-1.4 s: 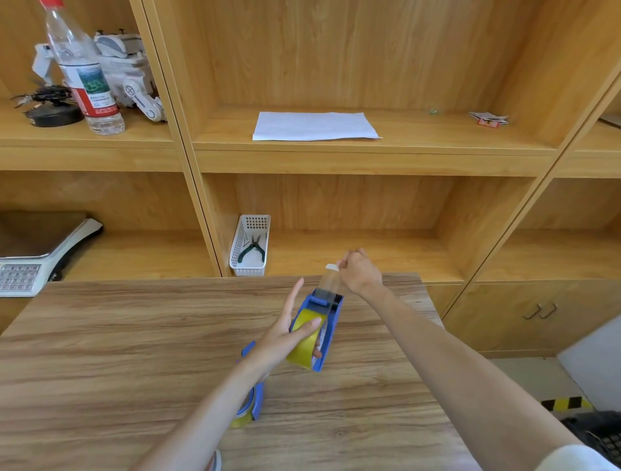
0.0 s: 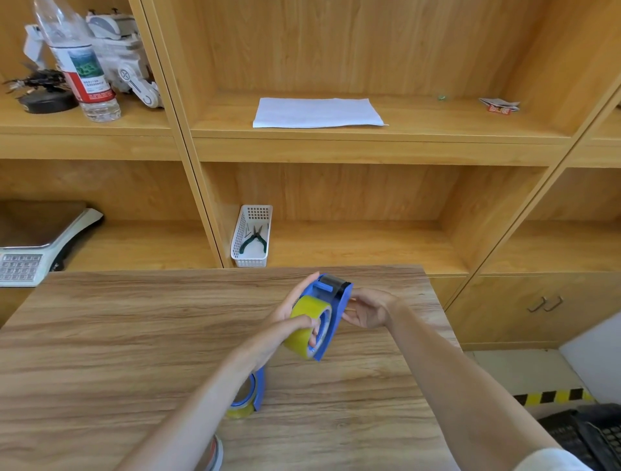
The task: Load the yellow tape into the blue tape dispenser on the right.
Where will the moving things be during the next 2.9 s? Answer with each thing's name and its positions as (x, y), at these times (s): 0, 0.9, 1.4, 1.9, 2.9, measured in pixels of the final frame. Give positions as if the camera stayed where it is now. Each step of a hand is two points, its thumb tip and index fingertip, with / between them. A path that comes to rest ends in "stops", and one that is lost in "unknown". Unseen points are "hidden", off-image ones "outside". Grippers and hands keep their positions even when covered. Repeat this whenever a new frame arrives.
blue tape dispenser with yellow tape roll: (319, 318) (323, 331) (315, 379) (309, 379) (304, 383)
left hand: (320, 322)/(322, 273) (312, 328)/(305, 315) (284, 442)/(287, 406) (283, 403)/(291, 374) (268, 423)/(277, 396)
right hand: (335, 297)/(334, 296) (313, 307)/(319, 305) (304, 359)/(323, 349) (295, 361)/(318, 350) (318, 356)/(323, 344)

